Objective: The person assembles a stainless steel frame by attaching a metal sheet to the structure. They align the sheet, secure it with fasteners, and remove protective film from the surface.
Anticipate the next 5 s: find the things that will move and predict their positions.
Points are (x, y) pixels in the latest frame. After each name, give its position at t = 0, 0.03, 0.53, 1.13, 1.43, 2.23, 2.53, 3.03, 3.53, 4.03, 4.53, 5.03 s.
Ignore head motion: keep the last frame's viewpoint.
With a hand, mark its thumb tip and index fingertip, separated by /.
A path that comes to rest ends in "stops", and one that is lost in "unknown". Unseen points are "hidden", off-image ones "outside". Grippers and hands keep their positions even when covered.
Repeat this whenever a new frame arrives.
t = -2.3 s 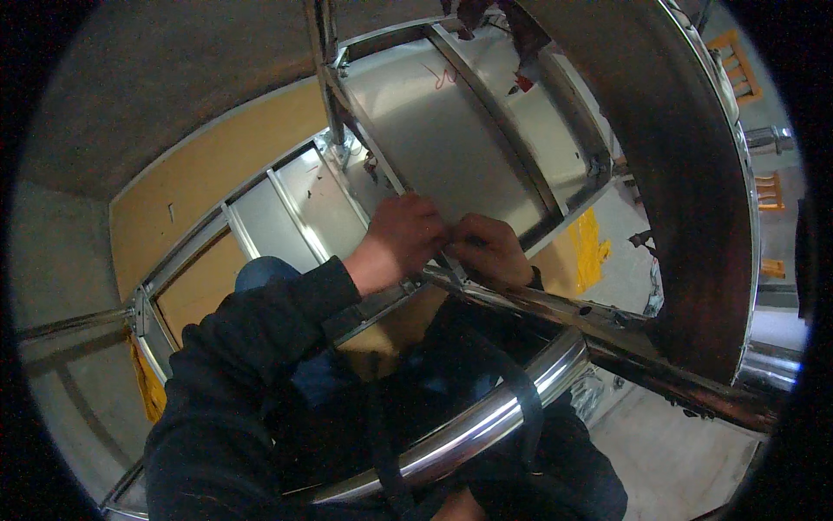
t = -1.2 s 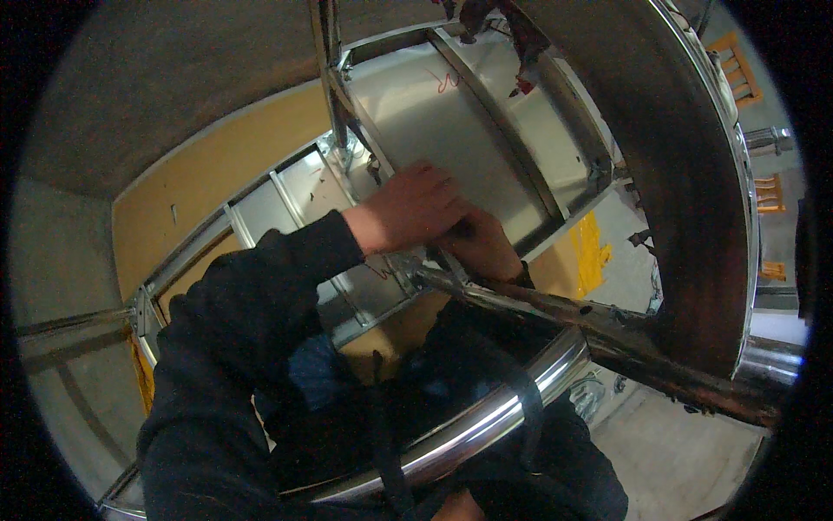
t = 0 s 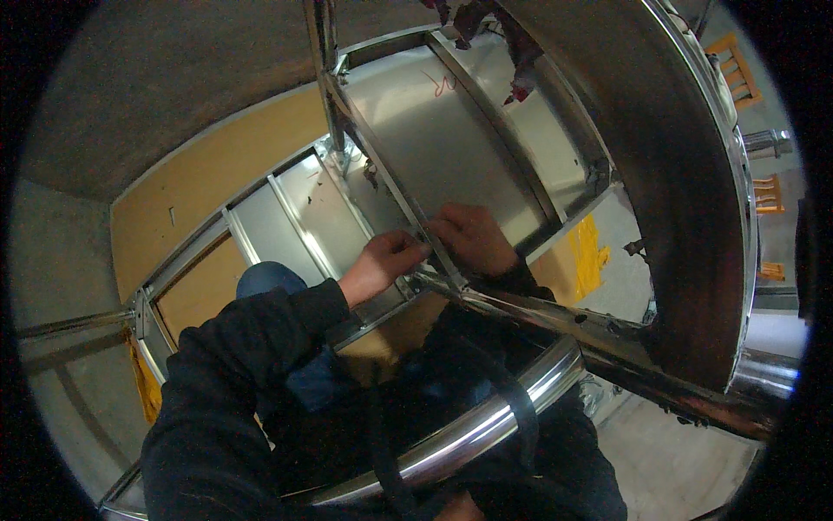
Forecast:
left hand: (425, 250)/(418, 258) (425, 250)/(418, 258) (425, 255)/(420, 258) (422, 250)/(416, 251) (418, 257)/(414, 253) (425, 255)/(424, 256) (425, 257)/(431, 252) (432, 261)/(434, 260) (431, 258)/(439, 253) (402, 264)/(402, 262) (443, 288)/(438, 273) (439, 285)/(439, 283)
right hand: (435, 225)/(442, 229) (435, 224)/(443, 228) (440, 219)/(446, 217) (430, 214)/(433, 211) (444, 203)/(450, 198) (433, 190)/(441, 188) (420, 203)/(427, 202) (454, 247)/(452, 242) (457, 254)/(461, 260) (455, 254)/(453, 251) (473, 274)/(464, 264) (477, 280)/(464, 276)

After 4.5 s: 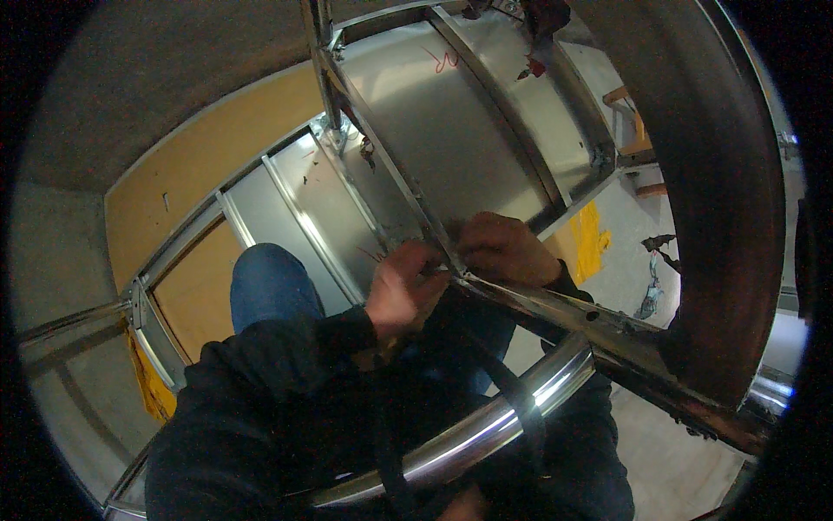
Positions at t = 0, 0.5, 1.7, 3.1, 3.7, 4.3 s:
left hand: (441, 276)/(437, 260) (438, 271)/(437, 269) (432, 252)/(442, 255) (431, 271)/(430, 268) (438, 277)/(438, 264) (435, 280)/(435, 266)
right hand: (473, 262)/(464, 252) (477, 268)/(463, 264) (476, 277)/(465, 269) (476, 280)/(457, 263) (475, 281)/(460, 262) (475, 256)/(464, 243)

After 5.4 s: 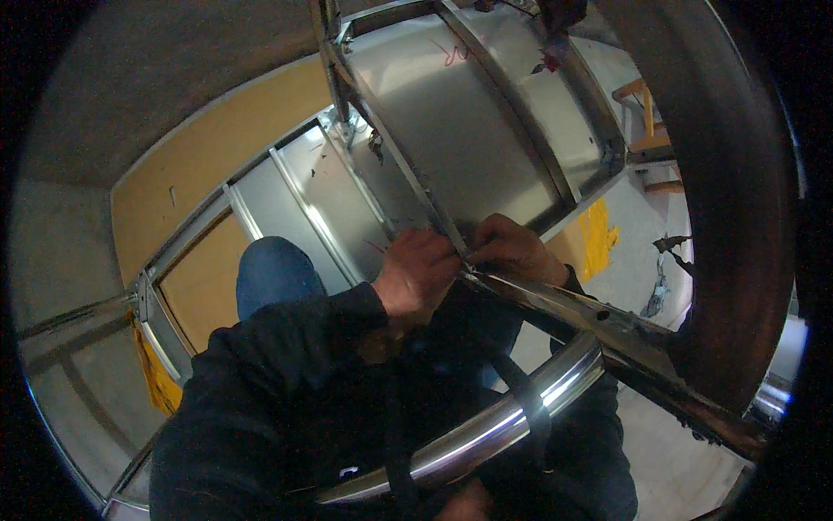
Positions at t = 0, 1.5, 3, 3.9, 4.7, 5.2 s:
left hand: (446, 279)/(458, 267) (453, 281)/(460, 271) (449, 271)/(450, 261) (462, 266)/(460, 266) (458, 261)/(460, 254) (424, 246)/(429, 232)
right hand: (486, 279)/(476, 265) (487, 274)/(478, 262) (492, 259)/(484, 250) (498, 260)/(491, 251) (498, 257)/(488, 246) (496, 253)/(488, 245)

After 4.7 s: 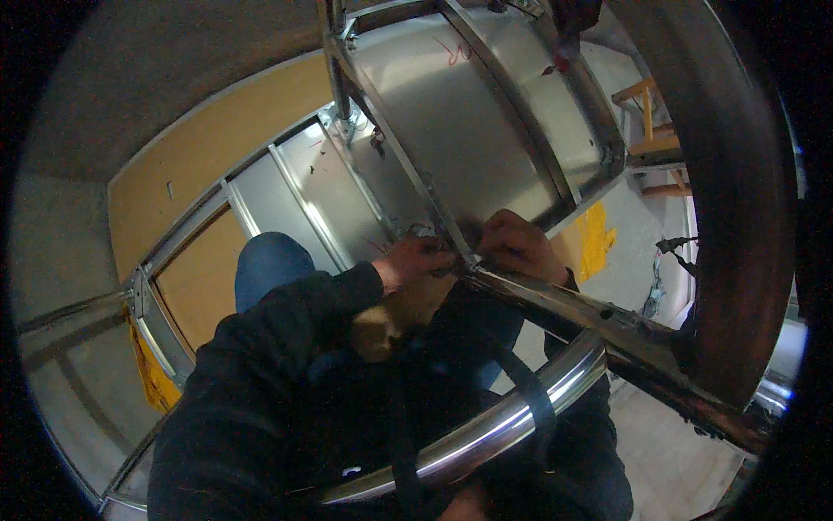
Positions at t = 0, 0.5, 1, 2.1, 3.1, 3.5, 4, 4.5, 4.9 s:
grey-white work gloves: hidden hidden hidden hidden (737, 73) (737, 73) (737, 73) (737, 73) (729, 245)
left hand: (453, 263)/(454, 257) (418, 247)/(423, 234) (437, 237)/(442, 235) (420, 191)/(431, 181) (332, 194)/(323, 205) (402, 383)/(397, 395) (446, 470)/(429, 389) (373, 400)/(365, 367) (371, 380)/(349, 355)
right hand: (494, 261)/(484, 251) (492, 258)/(483, 249) (492, 260)/(481, 251) (485, 268)/(477, 257) (485, 262)/(478, 253) (511, 272)/(502, 264) (609, 420)/(599, 417) (739, 165)/(743, 106) (765, 304)/(753, 276)

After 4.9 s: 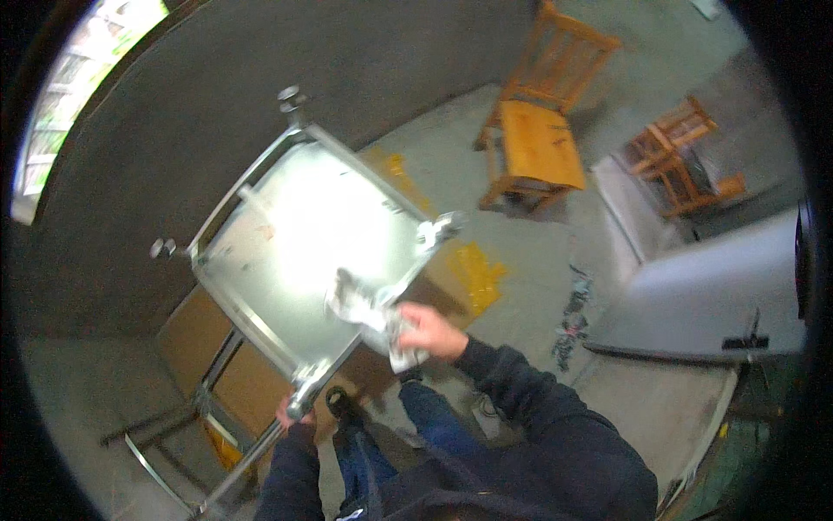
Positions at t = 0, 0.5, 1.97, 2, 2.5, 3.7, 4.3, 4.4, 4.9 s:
stainless steel table frame with sink cutout: (280, 313) (280, 313) (276, 342) (276, 341) (281, 329) (317, 359) (323, 346) (319, 357) (311, 397)
grey-white work gloves: (375, 320) (606, 164) (553, 170) stops
left hand: (308, 398)/(299, 391) (328, 417)/(323, 412) (232, 388)/(238, 382) (231, 388)/(237, 381) (224, 353)/(229, 341) (354, 453)/(339, 442) (347, 462)/(338, 460) (342, 468)/(334, 466) (321, 493)/(308, 485)
right hand: (401, 341)/(395, 328) (619, 173)/(621, 177) (330, 352)/(332, 338) (330, 353)/(332, 338) (327, 341)/(334, 327) (367, 360)/(377, 354) (354, 354)/(358, 348) (353, 352)/(357, 347) (341, 361)/(348, 358)

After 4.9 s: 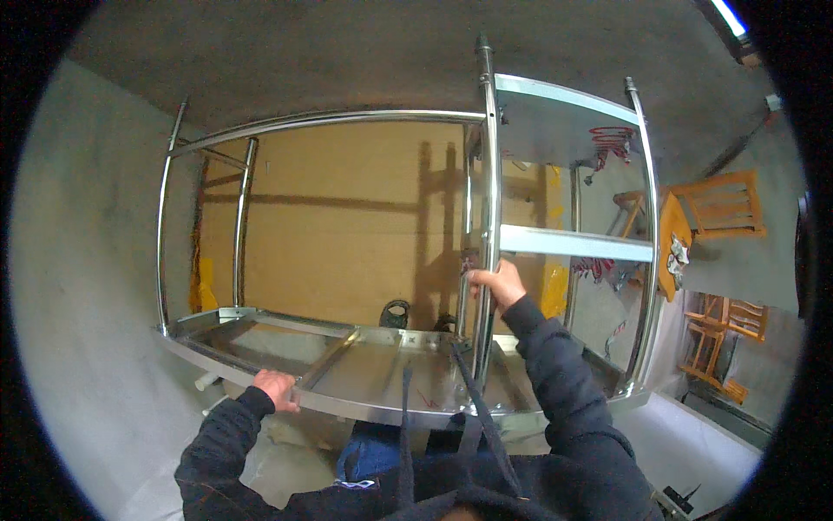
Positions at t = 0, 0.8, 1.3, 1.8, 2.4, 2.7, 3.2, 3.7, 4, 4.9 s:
stainless steel table frame with sink cutout: (410, 293) (440, 332) (428, 345) (464, 315) (431, 241) (433, 189) (397, 107) (439, 104) (462, 110) (462, 110)
left hand: (299, 411)/(288, 393) (357, 441)/(314, 424) (371, 437)/(328, 425) (244, 238)/(207, 271) (236, 65)/(221, 77) (376, 241)/(379, 185) (384, 200)/(363, 142) (400, 185)/(382, 129) (409, 196)/(384, 143) (395, 212)/(376, 167)
right hand: (472, 276)/(479, 278) (538, 335)/(542, 310) (535, 391)/(536, 395) (636, 268)/(622, 271) (610, 179)/(628, 144) (548, 197)/(571, 161) (517, 208)/(529, 175) (471, 170)/(484, 133) (558, 83)/(571, 71) (566, 64)/(581, 57)

